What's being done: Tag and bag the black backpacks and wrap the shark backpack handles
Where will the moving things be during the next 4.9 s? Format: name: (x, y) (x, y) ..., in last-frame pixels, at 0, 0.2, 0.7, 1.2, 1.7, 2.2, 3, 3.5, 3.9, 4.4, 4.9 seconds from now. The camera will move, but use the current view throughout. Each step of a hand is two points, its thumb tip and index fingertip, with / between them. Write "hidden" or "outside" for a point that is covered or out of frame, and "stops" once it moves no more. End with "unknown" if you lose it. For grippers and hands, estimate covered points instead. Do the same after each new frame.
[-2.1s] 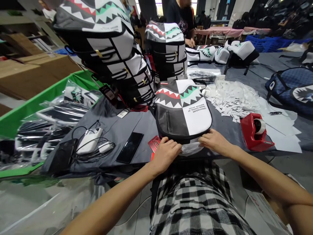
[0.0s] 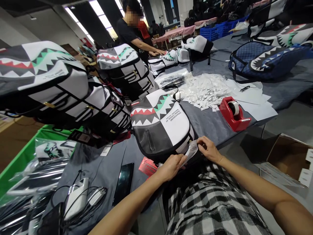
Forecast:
white tissue handle wrap: (191, 150) (190, 151) (190, 149) (183, 161) (172, 162) (178, 153) (192, 145) (194, 150) (198, 151) (195, 145) (194, 138)
left hand: (187, 155)/(186, 165) (187, 157)/(187, 166) (186, 160)/(183, 164) (175, 167)/(174, 163) (159, 162)/(164, 162) (172, 157)/(177, 151) (189, 156)/(191, 161) (189, 160)/(191, 163) (193, 161)/(195, 163) (192, 155)/(195, 152) (195, 144)/(196, 147)
right hand: (197, 145)/(196, 144) (191, 142)/(193, 142) (194, 138)/(196, 139) (192, 150)/(189, 151) (177, 161)/(179, 162) (180, 157)/(176, 156) (191, 143)/(192, 143) (193, 143)/(193, 140) (196, 143)/(198, 139) (197, 134)/(199, 130) (203, 128)/(204, 131)

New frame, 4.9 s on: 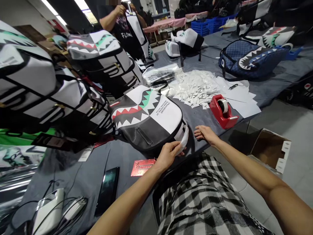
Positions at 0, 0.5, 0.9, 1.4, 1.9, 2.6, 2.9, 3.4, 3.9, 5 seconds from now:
white tissue handle wrap: (184, 138) (181, 136) (175, 147) (174, 149) (180, 135) (184, 138) (185, 138) (184, 142) (184, 138) (184, 138)
left hand: (185, 144)/(187, 147) (179, 143)/(180, 140) (172, 152)/(176, 148) (166, 153)/(171, 150) (183, 134)/(186, 149) (184, 146)/(184, 150) (184, 148)/(184, 149) (190, 158)/(184, 150) (183, 148)/(182, 151) (181, 149)/(184, 142)
right hand: (194, 127)/(195, 130) (184, 128)/(185, 130) (177, 146)/(168, 142) (178, 147)/(176, 144) (175, 147)/(182, 147) (234, 114)/(234, 117) (230, 112)/(234, 115) (199, 144)/(203, 149) (182, 149)/(185, 152) (187, 146)/(192, 151)

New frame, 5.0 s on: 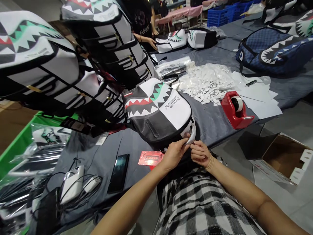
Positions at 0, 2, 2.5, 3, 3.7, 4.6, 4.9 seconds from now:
black and white shark backpack: (158, 112) hidden (145, 124) stops
white tissue handle wrap: (192, 134) hidden hidden (139, 167) stops
white tissue sheet: hidden (258, 101) (257, 100) (263, 102) (205, 156) (207, 158) (188, 154)
right hand: (194, 142)/(199, 148) (257, 109)/(263, 109) (259, 106)/(260, 107) (281, 93)/(282, 93) (195, 146)/(195, 143) (200, 144)/(192, 146) (175, 152)/(183, 153)

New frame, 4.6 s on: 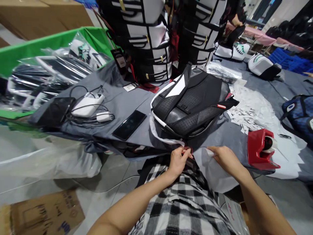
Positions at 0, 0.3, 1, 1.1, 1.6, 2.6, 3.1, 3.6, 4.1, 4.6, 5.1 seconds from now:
white tissue handle wrap: (160, 137) (160, 137) (154, 129) (153, 127) (155, 131) (156, 133) (153, 126) (160, 138) stops
white tissue sheet: (215, 171) (203, 156) (184, 148) (183, 147) (181, 148) (183, 148) (182, 148) (184, 149) (187, 150) (194, 170) (182, 162)
left hand: (192, 149)/(192, 153) (191, 152)/(190, 158) (179, 141)/(182, 140) (179, 140)/(181, 140) (169, 144)/(172, 140) (177, 145)/(183, 139) (178, 141)/(174, 143) (188, 148)/(187, 146) (185, 143)/(185, 142) (186, 142)/(184, 141) (184, 144)/(183, 145)
right hand: (216, 155)/(206, 152) (193, 146)/(197, 151) (189, 144)/(189, 146) (189, 144)/(188, 146) (189, 144)/(187, 145) (189, 144)/(186, 143) (190, 144)/(188, 145) (189, 143)/(192, 147) (192, 138)/(194, 143) (188, 139)/(189, 145) (181, 148)/(181, 144)

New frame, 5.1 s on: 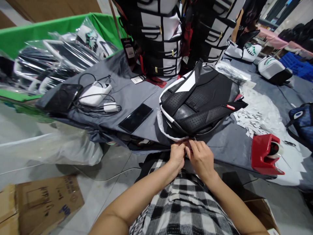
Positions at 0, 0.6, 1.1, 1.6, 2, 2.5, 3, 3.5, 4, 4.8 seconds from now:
white tissue sheet: (188, 160) (191, 158) (190, 160) (190, 164) (192, 164) (200, 163) (202, 164) (201, 157) (201, 158) (199, 156)
left hand: (190, 142)/(189, 143) (193, 141)/(191, 140) (192, 141)/(190, 143) (196, 144)/(193, 143) (195, 142)/(194, 140) (200, 145)/(196, 141) (199, 144)/(193, 143) (200, 145)/(194, 143) (202, 144)/(197, 144) (196, 142)/(195, 142)
right hand: (187, 146)/(188, 142) (196, 151)/(193, 150) (194, 139)/(193, 144) (191, 145)/(191, 147) (195, 142)/(194, 146) (204, 141)/(202, 142) (283, 169)/(278, 172) (283, 175)/(280, 181) (204, 152)/(201, 155) (201, 143)/(198, 144)

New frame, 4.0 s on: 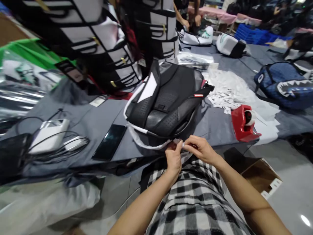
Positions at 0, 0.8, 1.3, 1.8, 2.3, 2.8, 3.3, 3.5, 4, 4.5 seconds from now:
black and white shark backpack: (165, 101) (165, 101) (165, 101) (169, 102) (179, 113) (180, 112) (181, 109) stops
white tissue handle wrap: (144, 145) (144, 145) (144, 145) (144, 145) (171, 161) (164, 157) (180, 156) (183, 155) (182, 155) (174, 155)
white tissue sheet: (185, 154) (184, 152) (184, 151) (183, 153) (199, 156) (201, 152) (201, 152) (201, 152) (201, 152) hidden
left hand: (182, 140)/(180, 142) (176, 141)/(178, 140) (177, 140)/(178, 140) (177, 144)/(177, 140) (152, 141)/(157, 147) (156, 144)/(157, 149) (155, 140)/(152, 144) (154, 150)/(155, 147) (154, 153)/(161, 152) (154, 123)/(156, 112)
right hand: (183, 148)/(184, 151) (183, 139)/(180, 141) (182, 139)/(183, 140) (173, 142)/(180, 143) (201, 148)/(208, 150) (159, 176)/(146, 172) (160, 164)/(152, 153) (159, 164)/(151, 154) (158, 165)/(155, 158) (187, 140)/(184, 130)

